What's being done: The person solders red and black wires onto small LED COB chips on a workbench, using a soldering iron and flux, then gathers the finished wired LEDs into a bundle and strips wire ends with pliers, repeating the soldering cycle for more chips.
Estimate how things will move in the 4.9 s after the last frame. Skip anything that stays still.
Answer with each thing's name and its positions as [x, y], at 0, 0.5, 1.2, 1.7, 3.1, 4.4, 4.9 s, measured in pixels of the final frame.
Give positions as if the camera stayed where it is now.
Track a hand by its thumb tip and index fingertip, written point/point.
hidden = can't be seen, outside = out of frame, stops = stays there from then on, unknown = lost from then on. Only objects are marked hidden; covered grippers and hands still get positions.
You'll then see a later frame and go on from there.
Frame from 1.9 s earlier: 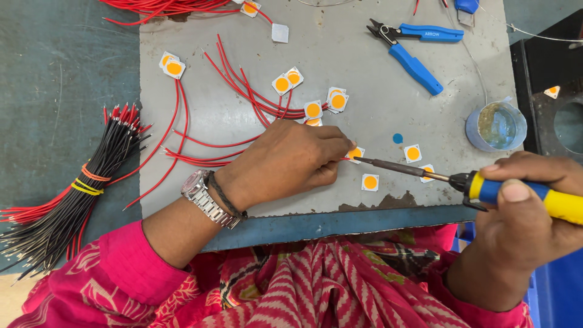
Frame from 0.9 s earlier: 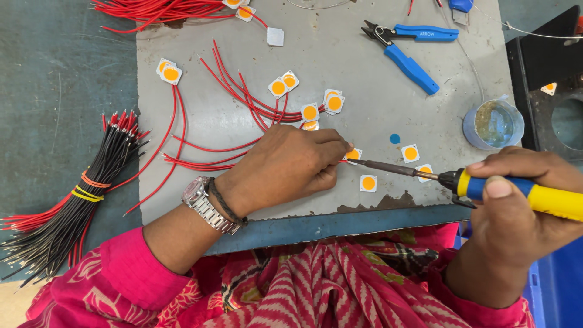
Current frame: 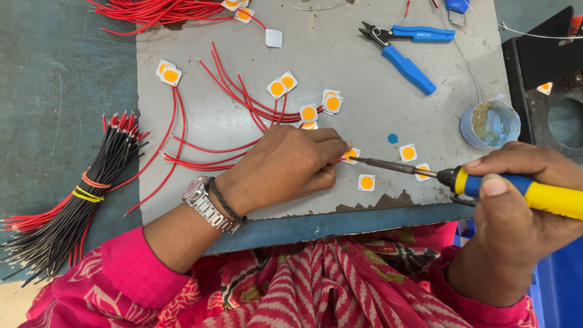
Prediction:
yellow and blue soldering iron: [459, 181] [449, 183] [449, 181] [451, 182] [492, 184] [395, 128] [398, 131]
square white and yellow LED chip: [350, 155] [351, 156] [351, 154] [351, 155] [349, 156] [338, 100] [338, 100]
square white and yellow LED chip: [366, 182] [366, 182] [366, 182] [366, 182] [366, 182] [359, 163] [354, 166]
left hand: [329, 168]/[340, 150] [330, 168]/[340, 152] [330, 169]/[340, 150] [330, 168]/[341, 151] [329, 168]/[339, 150] [328, 171]/[330, 163] [330, 181]/[336, 166]
right hand: [489, 180]/[485, 172] [474, 175]/[469, 171] [474, 174]/[471, 170] [477, 177]/[473, 171] [542, 196]/[519, 181] [359, 173]/[376, 145] [358, 175]/[380, 146]

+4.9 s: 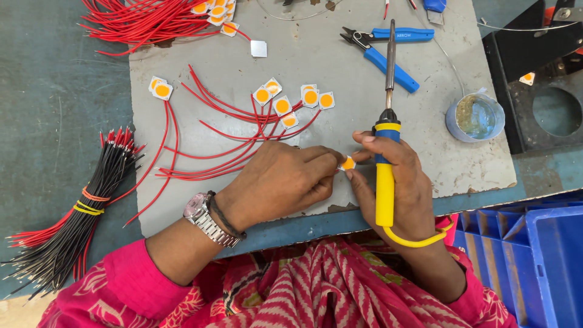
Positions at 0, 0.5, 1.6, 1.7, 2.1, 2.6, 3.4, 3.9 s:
yellow and blue soldering iron: [387, 128] [473, 144] [445, 190] [443, 190] [448, 190] [439, 189] [436, 189] [440, 191]
right hand: [353, 173]/[370, 143] [489, 175]/[504, 138] [472, 188]/[468, 182] [471, 187]/[467, 183] [477, 190]/[472, 184] [464, 188]/[462, 181] [460, 187]/[459, 179] [465, 190]/[461, 181]

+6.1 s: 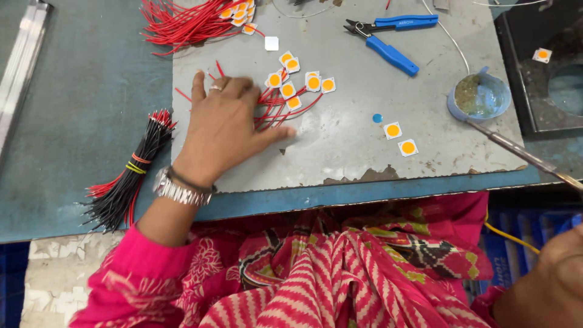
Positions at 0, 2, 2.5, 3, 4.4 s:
banded bundle of black and red wires: [135, 169] [135, 169] [135, 169] [146, 156] [245, 222]
right hand: outside/[573, 225] outside unknown

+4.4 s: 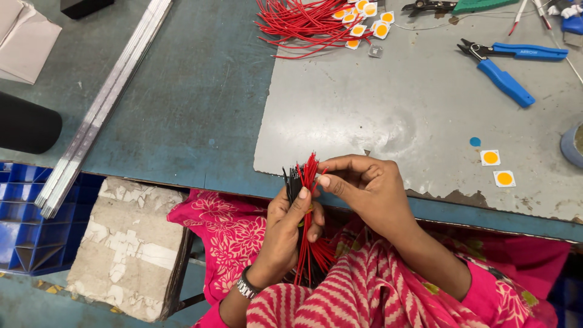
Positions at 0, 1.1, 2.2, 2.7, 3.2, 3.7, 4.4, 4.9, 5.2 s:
banded bundle of black and red wires: [305, 215] [304, 216] [316, 210] [318, 203] [320, 194] [335, 179] [325, 189] [318, 202] [273, 226]
few loose red wires: hidden hidden hidden [338, 172] [345, 163] [364, 146] [343, 151] [351, 161] [385, 180]
left hand: [303, 188]/[317, 189] [287, 189]/[314, 202] [308, 193]/[328, 203] [323, 180]/[333, 180] [325, 165]/[334, 172] [342, 147]/[348, 154] [329, 158]/[342, 164] [324, 181]/[327, 183] [277, 240]/[274, 225]
right hand: [325, 179]/[320, 166] [323, 184]/[322, 175] [337, 177]/[331, 166] [355, 168]/[351, 161] [352, 167]/[351, 157] [372, 144]/[365, 141] [352, 150]/[344, 145] [373, 148]/[371, 146] [470, 141]/[461, 139]

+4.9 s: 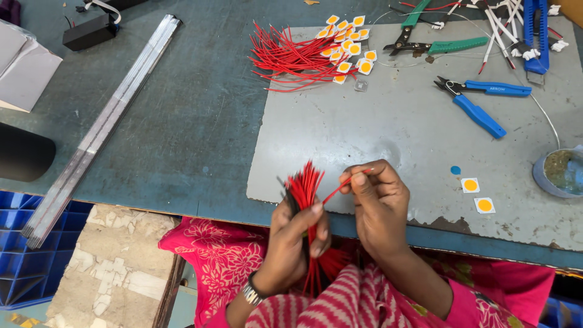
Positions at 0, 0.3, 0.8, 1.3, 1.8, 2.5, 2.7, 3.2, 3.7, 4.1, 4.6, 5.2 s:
blue-handled cutting pliers: [479, 99] [479, 99] [479, 99] [479, 99] [479, 99] [469, 98] [494, 85] [400, 277] [389, 282] [385, 283] [383, 284] [512, 208]
banded bundle of black and red wires: [310, 228] [265, 253] [206, 167] stops
few loose red wires: [342, 187] [374, 205] [379, 232] [374, 244] [307, 234] [347, 230] [338, 230] [344, 250] [346, 259] [342, 260] [341, 261] [260, 226]
left hand: [316, 207]/[318, 208] [269, 267]/[266, 252] [360, 244]/[357, 216] [364, 249]/[365, 239] [308, 233]/[306, 231] [350, 234]/[347, 238] [345, 233]/[344, 236] [355, 251]/[361, 250] [356, 259]/[364, 253] [354, 262]/[361, 255] [351, 264]/[358, 257] [255, 232]/[268, 226]
right hand: [362, 174]/[359, 172] [451, 169]/[443, 167] [403, 225]/[408, 219] [389, 244]/[391, 238] [476, 122]/[494, 76] [468, 106]/[458, 67] [496, 101]/[489, 57] [390, 295]/[377, 261] [374, 292]/[365, 268] [370, 292]/[364, 274] [366, 291]/[363, 279] [477, 227]/[475, 160]

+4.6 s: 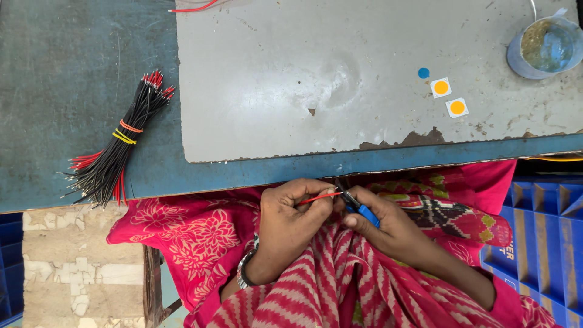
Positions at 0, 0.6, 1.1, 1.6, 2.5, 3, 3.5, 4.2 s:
blue-handled cutting pliers: [359, 210] [489, 97] outside outside stops
few loose red wires: [315, 199] [215, 186] [179, 175] [359, 144] [364, 116] [361, 118] [394, 118] [378, 136]
left hand: [325, 198]/[331, 190] [210, 195]/[225, 184] [175, 187]/[188, 168] [363, 144]/[365, 139] [375, 118]/[371, 117] [371, 124]/[371, 115] [391, 130]/[390, 125] [394, 129]/[389, 127]
right hand: [344, 219]/[340, 209] [447, 130]/[443, 49] [394, 21]/outside [385, 137]/[372, 120] [397, 99]/[396, 95] [395, 100]/[393, 107] [430, 90]/[425, 100] [419, 87]/[425, 91]

